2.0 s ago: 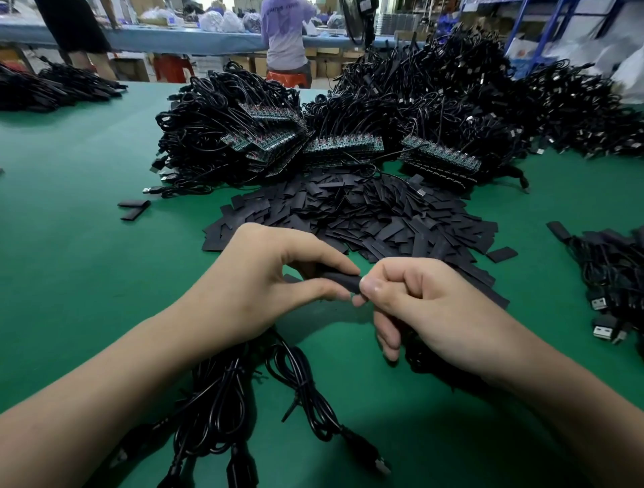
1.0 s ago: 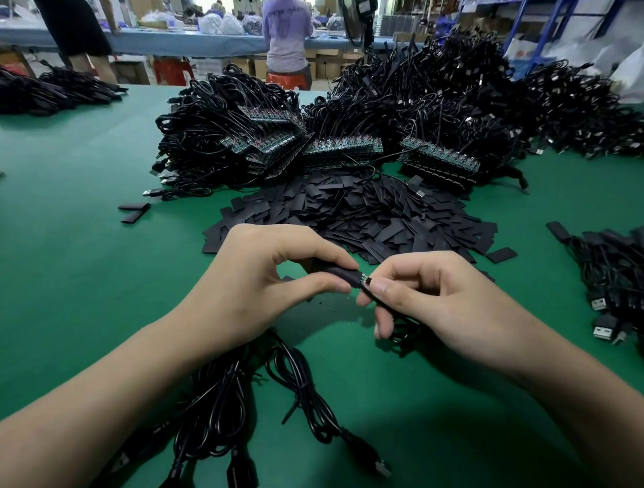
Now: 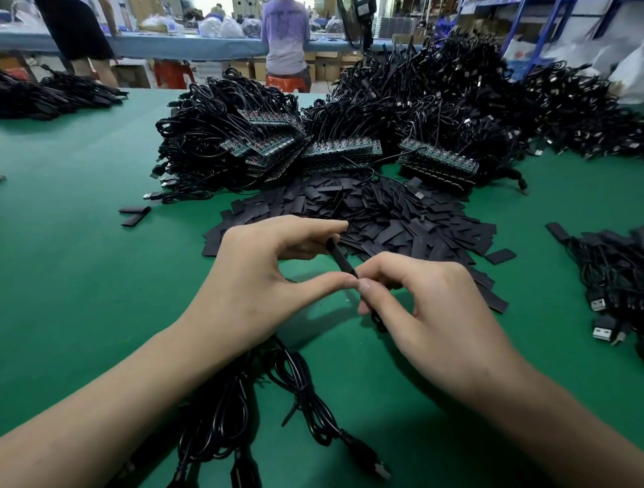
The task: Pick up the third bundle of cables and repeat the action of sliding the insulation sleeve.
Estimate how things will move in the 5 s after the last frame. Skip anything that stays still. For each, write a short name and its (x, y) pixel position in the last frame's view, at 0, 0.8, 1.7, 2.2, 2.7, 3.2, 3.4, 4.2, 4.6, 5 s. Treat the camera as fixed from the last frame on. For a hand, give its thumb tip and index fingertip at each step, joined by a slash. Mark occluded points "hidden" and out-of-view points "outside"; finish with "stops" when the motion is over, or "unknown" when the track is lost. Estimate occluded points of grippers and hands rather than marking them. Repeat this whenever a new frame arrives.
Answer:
coiled black USB cable with circuit board: (394, 324) (393, 322) (392, 318) (389, 317) (404, 304) (475, 291) (589, 266) (600, 270) stops
coiled black USB cable with circuit board: (219, 411) (219, 411) (219, 411) (219, 411) (219, 411) (219, 411) (219, 411) (233, 387) (300, 377) (323, 357)
coiled black USB cable with circuit board: (305, 395) (305, 395) (305, 395) (305, 395) (305, 395) (305, 395) (305, 395) (322, 407) (350, 415) (373, 402)
coiled black USB cable with circuit board: (236, 413) (236, 413) (236, 413) (236, 413) (236, 413) (236, 413) (236, 413) (243, 415) (299, 421) (283, 409)
coiled black USB cable with circuit board: (198, 425) (198, 425) (198, 425) (198, 425) (198, 425) (198, 425) (198, 425) (208, 417) (266, 411) (250, 403)
black insulation sleeve: (341, 259) (347, 253) (348, 250) (345, 251) (352, 250) (429, 197) (538, 203) (563, 230) stops
left hand: (357, 280)/(350, 222) (355, 275)/(348, 221) (356, 277)/(343, 219) (348, 276)/(341, 226) (353, 269)/(339, 224) (317, 263)/(323, 254) (303, 271)/(312, 269) (294, 294)/(286, 296) (328, 289)/(326, 299) (313, 279)/(310, 287)
right hand: (363, 284)/(354, 295) (364, 282)/(352, 281) (360, 276)/(351, 277) (359, 285)/(348, 275) (365, 272)/(358, 264) (442, 219)/(432, 217) (552, 222)/(550, 222) (309, 283)/(323, 313) (333, 270)/(358, 317) (355, 244)/(356, 295)

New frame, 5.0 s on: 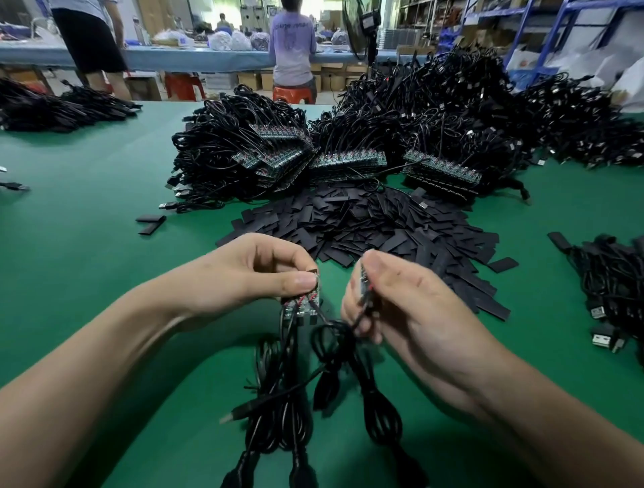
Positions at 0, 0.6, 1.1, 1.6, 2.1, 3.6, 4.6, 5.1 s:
coiled black USB cable with circuit board: (332, 357) (469, 317) (431, 355) (426, 346) (426, 349) (410, 341) (392, 334) (389, 313)
coiled black USB cable with circuit board: (377, 402) (337, 387) stops
coiled black USB cable with circuit board: (294, 408) (255, 417) stops
coiled black USB cable with circuit board: (265, 400) (220, 424) stops
black insulation sleeve: hidden (310, 300) (341, 292) (340, 282) (338, 288) (341, 289) (343, 290) (343, 257)
left hand: (321, 286)/(318, 294) (311, 304)/(317, 289) (339, 301)/(342, 290) (347, 292)/(350, 270) (346, 296)/(350, 281) (351, 293)/(351, 276) (347, 292)/(350, 275) (354, 277)/(346, 232)
right hand: (361, 254)/(362, 301) (406, 240)/(427, 285) (347, 297)/(353, 309) (371, 271)/(362, 297) (368, 285)/(369, 297) (365, 289)/(366, 315) (365, 292)/(353, 308) (359, 287)/(346, 282)

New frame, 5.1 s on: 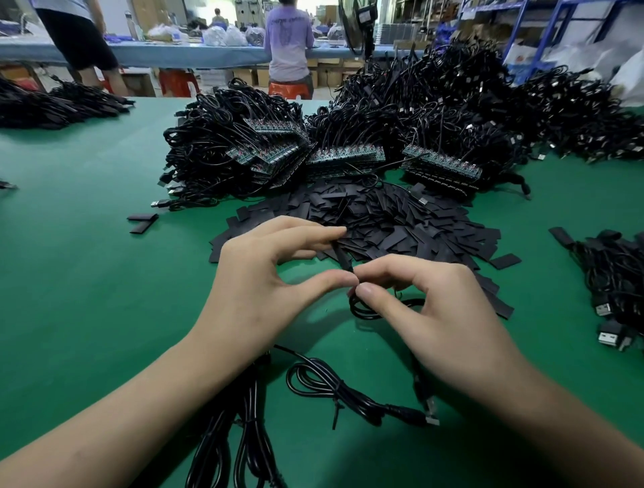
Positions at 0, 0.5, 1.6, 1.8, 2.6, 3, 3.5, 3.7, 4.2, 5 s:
coiled black USB cable with circuit board: (392, 314) (391, 311) (622, 283) (622, 283) (622, 283) (622, 283) (622, 283) (622, 283) hidden hidden
coiled black USB cable with circuit board: (337, 391) (337, 391) (376, 409) (381, 411) (394, 418) (414, 385) (426, 360) (427, 361) (453, 370) (445, 376)
coiled black USB cable with circuit board: (253, 423) (253, 423) (287, 422) (290, 422) (298, 425) (269, 423) stops
coiled black USB cable with circuit board: (215, 431) (215, 431) (258, 412) (263, 416) (275, 415) (227, 424) stops
black insulation sleeve: (342, 256) (337, 250) (562, 237) stops
black insulation sleeve: hidden hidden hidden hidden hidden hidden (345, 257) (344, 256) (327, 273) (329, 304)
left hand: (354, 276)/(345, 229) (348, 268)/(334, 224) (311, 305)/(317, 289) (314, 309)/(317, 299) (334, 298)/(332, 306) (301, 307)/(297, 313) (346, 256)/(354, 249) (348, 262)/(351, 251) (334, 283)/(341, 267) (339, 311)/(347, 296)
right hand: (359, 286)/(345, 281) (353, 296)/(341, 283) (310, 302)/(348, 338) (323, 301)/(337, 327) (332, 289)/(345, 332) (385, 250)/(381, 290) (384, 251)/(381, 282) (377, 265)/(371, 288) (366, 284)/(391, 318) (356, 316)/(389, 347)

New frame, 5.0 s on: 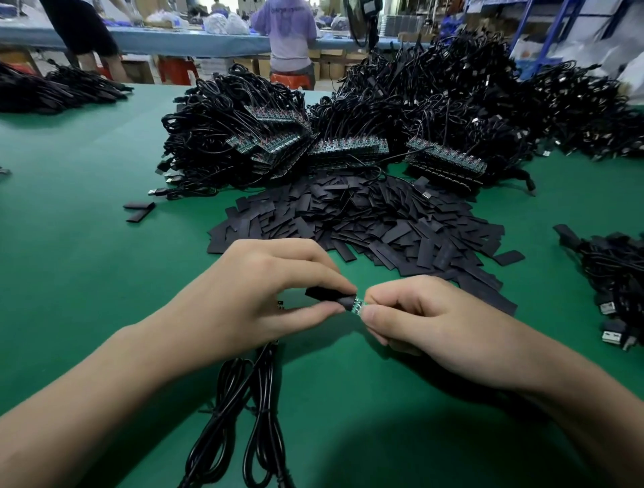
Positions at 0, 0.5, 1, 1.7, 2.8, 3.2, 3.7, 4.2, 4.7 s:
coiled black USB cable with circuit board: (448, 372) (455, 373) (444, 343) (435, 337) (410, 328) (375, 344) (390, 347) (611, 274) (587, 297)
coiled black USB cable with circuit board: (265, 415) (265, 415) (265, 415) (265, 415) (265, 415) (265, 415) (265, 415) (267, 421) (295, 408)
coiled black USB cable with circuit board: (221, 419) (221, 419) (221, 419) (221, 419) (221, 419) (221, 419) (221, 419) (221, 418) (268, 398)
black insulation sleeve: (330, 297) (335, 299) (332, 282) (331, 280) (333, 262) (338, 246) (346, 247) (570, 233) (545, 250)
left hand: (341, 304)/(349, 289) (347, 310)/(349, 284) (345, 293)/(349, 272) (347, 291)/(353, 272) (351, 278)/(349, 241) (350, 271)/(332, 207) (352, 275)/(344, 218) (287, 312)/(278, 318) (314, 284)/(316, 294)
right hand: (358, 310)/(391, 342) (361, 303)/(365, 338) (369, 283)/(374, 311) (362, 282)/(364, 304) (359, 279)/(359, 277) (355, 284)/(345, 276) (366, 274)/(364, 271) (567, 226)/(573, 226) (321, 278)/(349, 326)

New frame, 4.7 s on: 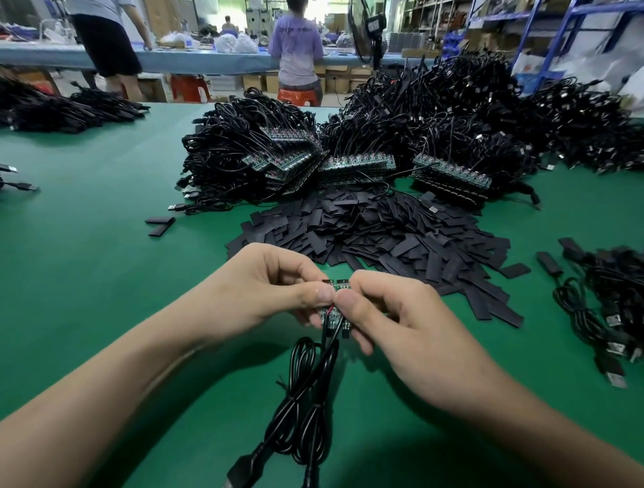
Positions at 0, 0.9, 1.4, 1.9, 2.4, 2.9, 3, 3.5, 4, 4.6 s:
coiled black USB cable with circuit board: (315, 413) (335, 416) (477, 344) (452, 361) (457, 350) (443, 364) (438, 367) (441, 377) (441, 380) (444, 381)
coiled black USB cable with circuit board: (294, 400) (301, 397) (219, 404) (223, 408) (228, 412) stops
black insulation sleeve: hidden hidden hidden hidden (379, 265) (344, 295) (345, 295) (347, 315) (345, 317) (347, 323)
left hand: (330, 296)/(332, 306) (334, 301)/(332, 303) (269, 305)/(278, 303) (399, 269)/(415, 256) (377, 272)/(374, 255) (348, 307)/(357, 289) (346, 306)/(355, 289) (343, 311)/(358, 299) (349, 326)/(354, 306) (351, 329)/(358, 315)
right hand: (337, 290)/(363, 336) (340, 308)/(333, 345) (417, 248)/(432, 291) (401, 286)/(411, 302) (408, 278)/(414, 295) (391, 294)/(389, 300) (387, 299)/(384, 306) (381, 313)/(376, 326) (381, 319)/(375, 332) (380, 323)/(377, 333)

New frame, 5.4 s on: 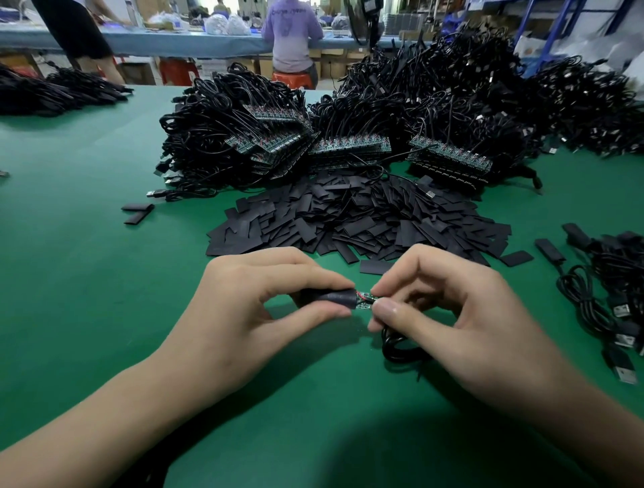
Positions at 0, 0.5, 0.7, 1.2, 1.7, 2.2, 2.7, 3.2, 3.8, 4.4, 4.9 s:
coiled black USB cable with circuit board: (587, 303) (587, 303) (587, 303) (587, 303) (587, 303) (587, 303) (602, 309) hidden hidden hidden hidden
coiled black USB cable with circuit board: (411, 345) (400, 344) (392, 333) (380, 335) (378, 348) (409, 343) (616, 310) hidden hidden hidden hidden
coiled black USB cable with circuit board: (177, 432) (177, 432) (177, 432) (177, 432) (177, 432) (177, 432) (177, 418) (198, 419) (265, 399) (576, 341) (513, 342)
black insulation sleeve: (330, 298) (334, 301) (326, 291) (327, 285) (333, 254) (356, 259) (550, 250) (601, 249) hidden hidden hidden
black insulation sleeve: (378, 267) (378, 267) (378, 267) (378, 267) (378, 267) (378, 267) (378, 267) (378, 267) (386, 268) (394, 269) (380, 299)
pile of sleeved black USB cables: (620, 282) (620, 282) (620, 282) (620, 282) (620, 282) (620, 282) outside outside outside stops
left hand: (345, 306)/(347, 285) (351, 308)/(355, 289) (344, 299)/(348, 280) (343, 292)/(345, 265) (347, 279)/(321, 225) (358, 290)/(340, 238) (255, 319)/(259, 293) (287, 293)/(298, 285) (356, 312)/(342, 316) (389, 270)/(388, 255) (376, 249)/(372, 253)
right hand: (375, 306)/(380, 298) (364, 307)/(369, 305) (372, 302)/(374, 290) (365, 303)/(359, 293) (374, 302)/(362, 283) (383, 286)/(374, 261) (543, 280)/(555, 250) (623, 292)/(631, 256) (361, 267)/(357, 285) (443, 229)/(456, 270) (413, 256)/(423, 281)

